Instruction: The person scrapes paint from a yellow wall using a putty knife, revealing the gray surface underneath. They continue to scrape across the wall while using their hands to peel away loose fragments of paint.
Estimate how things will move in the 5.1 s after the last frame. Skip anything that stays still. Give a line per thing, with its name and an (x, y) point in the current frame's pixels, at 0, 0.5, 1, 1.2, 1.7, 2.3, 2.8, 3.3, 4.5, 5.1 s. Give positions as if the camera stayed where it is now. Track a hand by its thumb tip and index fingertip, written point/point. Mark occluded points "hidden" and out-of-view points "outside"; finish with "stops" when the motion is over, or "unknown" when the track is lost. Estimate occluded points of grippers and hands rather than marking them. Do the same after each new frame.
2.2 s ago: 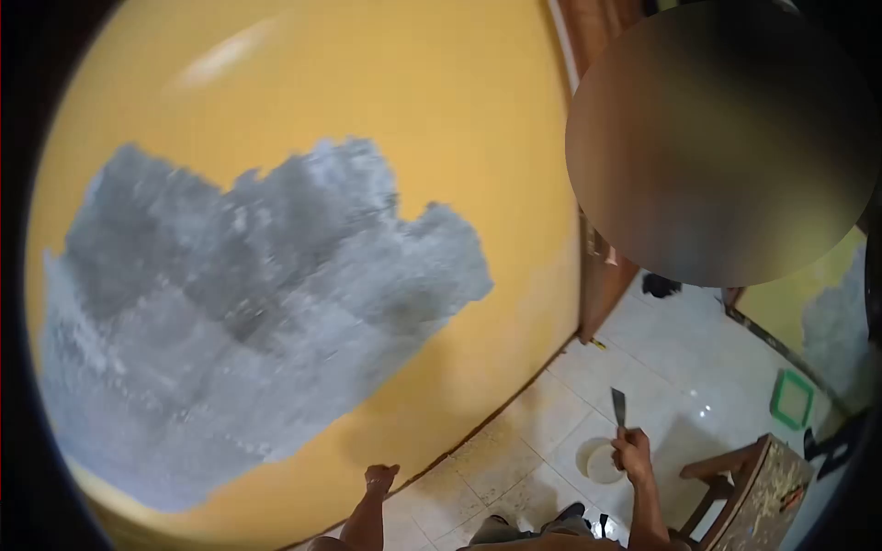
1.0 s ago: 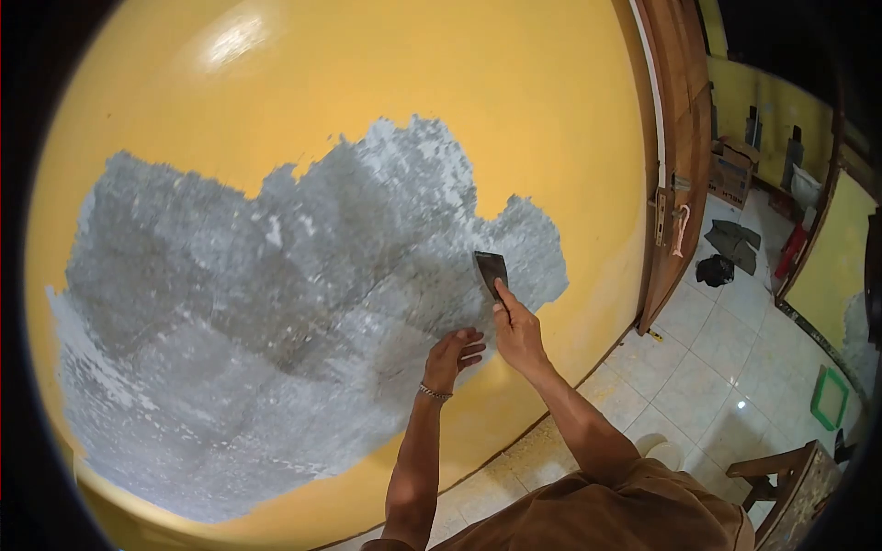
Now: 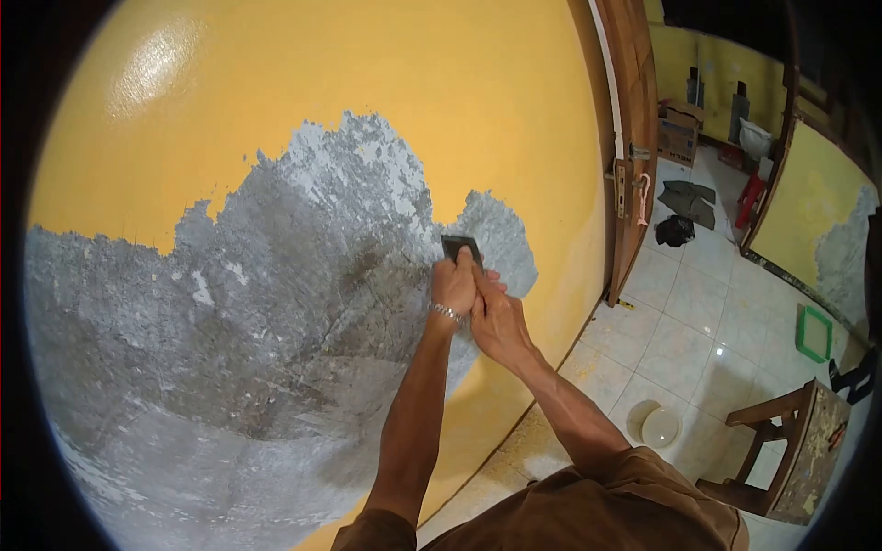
metal putty knife: (466, 256) (480, 233) (488, 223) (492, 221) (465, 253) (481, 238) (481, 226) (488, 221) (485, 215) (492, 198)
left hand: (466, 243)/(484, 261) (480, 228)/(492, 245) (487, 212)/(500, 236) (489, 214)/(504, 235) (453, 237)/(480, 249) (476, 224)/(498, 248) (478, 213)/(492, 233) (485, 208)/(498, 231) (478, 207)/(491, 227) (491, 191)/(501, 210)
right hand: (480, 290)/(476, 261) (492, 273)/(488, 245) (501, 256)/(496, 227) (509, 256)/(506, 228) (488, 298)/(487, 267) (500, 286)/(498, 260) (497, 274)/(494, 252) (505, 264)/(502, 247) (497, 266)/(493, 246) (507, 243)/(503, 226)

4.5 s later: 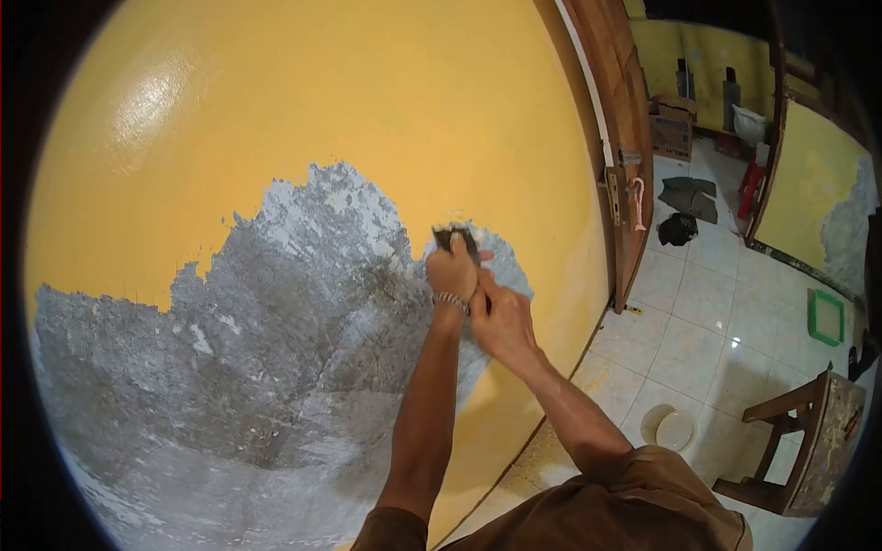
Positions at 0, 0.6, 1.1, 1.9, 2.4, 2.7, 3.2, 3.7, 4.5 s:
metal putty knife: (463, 248) (470, 229) (453, 261) (444, 281) (445, 272) (443, 278) (448, 259) (455, 244) (468, 247)
left hand: (456, 240)/(473, 257) (469, 222)/(482, 240) (447, 251)/(467, 265) (442, 258)/(463, 275) (439, 259)/(461, 270) (436, 261)/(460, 275) (443, 248)/(465, 262) (451, 235)/(469, 248) (467, 219)/(482, 241)
right hand: (476, 299)/(473, 279) (486, 275)/(482, 257) (471, 316)/(473, 286) (464, 326)/(466, 296) (467, 324)/(466, 294) (464, 324)/(464, 294) (470, 311)/(469, 285) (478, 295)/(475, 274) (490, 283)/(488, 262)

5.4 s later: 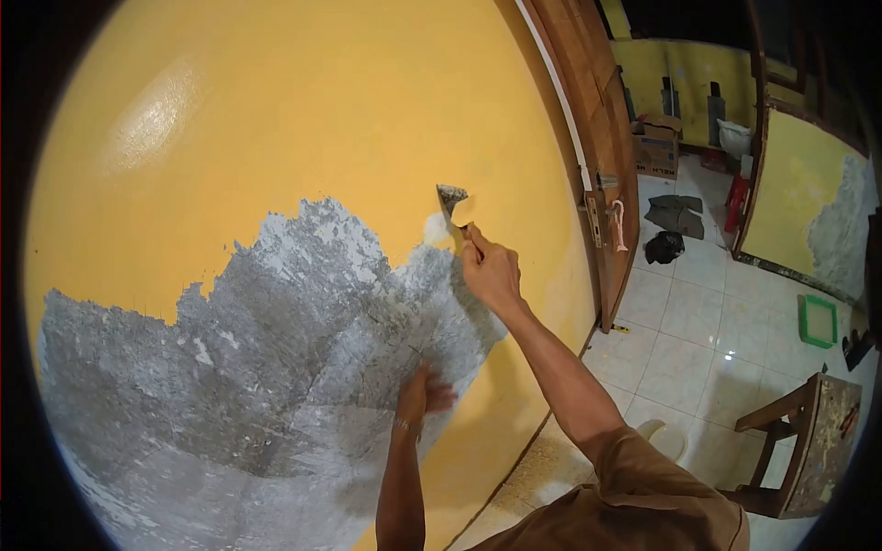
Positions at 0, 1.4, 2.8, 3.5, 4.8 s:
metal putty knife: (453, 216) (438, 237) (416, 278) (410, 302) (417, 289)
left hand: (423, 364)/(439, 377) (432, 233)/(454, 246) (410, 276)/(431, 278) (399, 287)/(421, 288) (406, 277)/(427, 276)
right hand: (468, 251)/(472, 235) (459, 288)/(454, 263) (444, 328)/(439, 302) (437, 339)/(430, 314) (448, 323)/(443, 304)

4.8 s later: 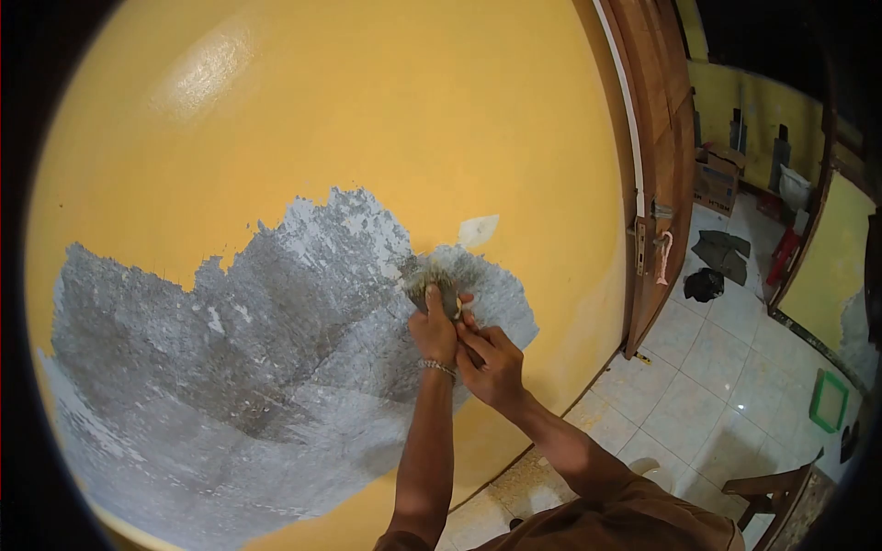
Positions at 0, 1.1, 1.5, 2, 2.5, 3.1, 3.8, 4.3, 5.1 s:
metal putty knife: (440, 296) (473, 326) (489, 362) (517, 342) (539, 330) (538, 330) (550, 321) (540, 332) (540, 337)
left hand: (431, 280)/(454, 282) (475, 315)/(490, 326) (504, 367)/(506, 376) (527, 336)/(535, 347) (543, 329)/(546, 340) (545, 329)/(549, 339) (553, 319)/(557, 330) (548, 323)/(553, 333) (544, 327)/(551, 339)
right hand: (463, 337)/(462, 319) (485, 364)/(484, 346) (494, 389)/(502, 379) (527, 371)/(533, 357) (548, 359)/(548, 349) (546, 360)/(546, 353) (557, 351)/(558, 343) (554, 354)/(554, 346) (545, 365)/(548, 352)

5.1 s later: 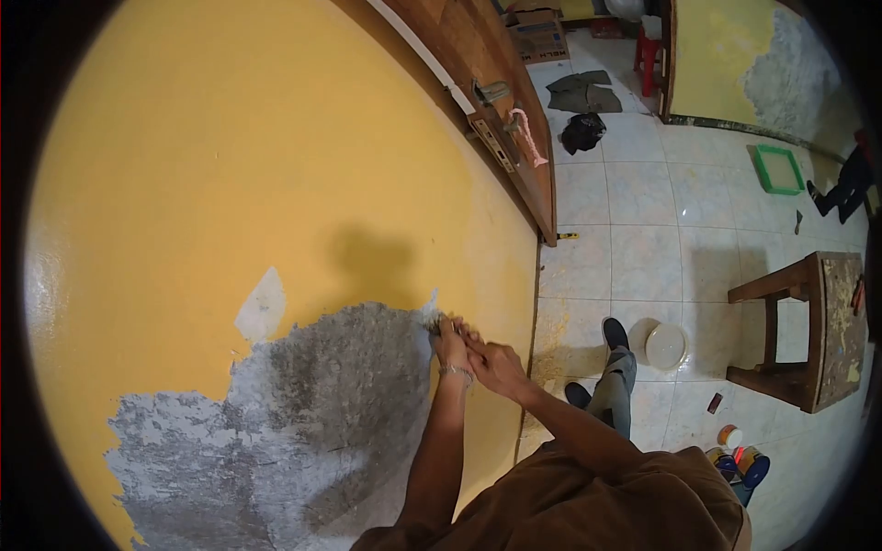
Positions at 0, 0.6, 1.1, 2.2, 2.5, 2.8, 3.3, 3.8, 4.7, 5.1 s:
metal putty knife: (445, 328) (447, 328) (449, 334) (447, 323) (447, 322) (446, 320) (443, 334) (440, 322) (440, 308) (440, 303)
right hand: (472, 357)/(465, 340) (477, 353)/(470, 340) (480, 349)/(473, 335) (477, 340)/(470, 328) (477, 340)/(470, 328) (477, 333)/(472, 324) (467, 361)/(461, 345) (467, 350)/(462, 338) (466, 338)/(467, 341) (468, 335)/(467, 337)

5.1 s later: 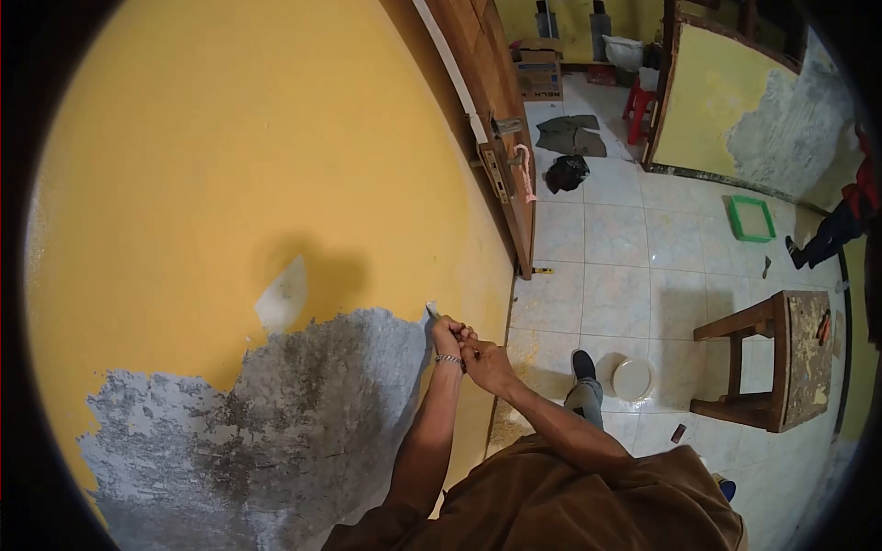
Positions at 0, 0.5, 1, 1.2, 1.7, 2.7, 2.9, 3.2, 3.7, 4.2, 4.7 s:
metal putty knife: (438, 318) (432, 322) (440, 322) (438, 310) (435, 327) (438, 316) (454, 276) (438, 352) (431, 341) (439, 340) (440, 329)
left hand: (450, 321)/(450, 332) (443, 321)/(444, 330) (451, 318)/(450, 331) (452, 314)/(448, 327) (451, 319)/(448, 334) (444, 325)/(454, 333) (440, 366)/(451, 366) (442, 335)/(461, 343) (442, 330)/(450, 336) (444, 326)/(450, 333) (450, 323)/(451, 329)
right hand: (464, 350)/(462, 353) (456, 351)/(454, 352) (466, 343)/(464, 348) (460, 338)/(459, 344) (466, 347)/(462, 352) (459, 335)/(454, 332) (466, 298)/(462, 294) (458, 374)/(453, 360) (458, 366)/(454, 359) (464, 359)/(462, 362) (464, 355)/(460, 354)

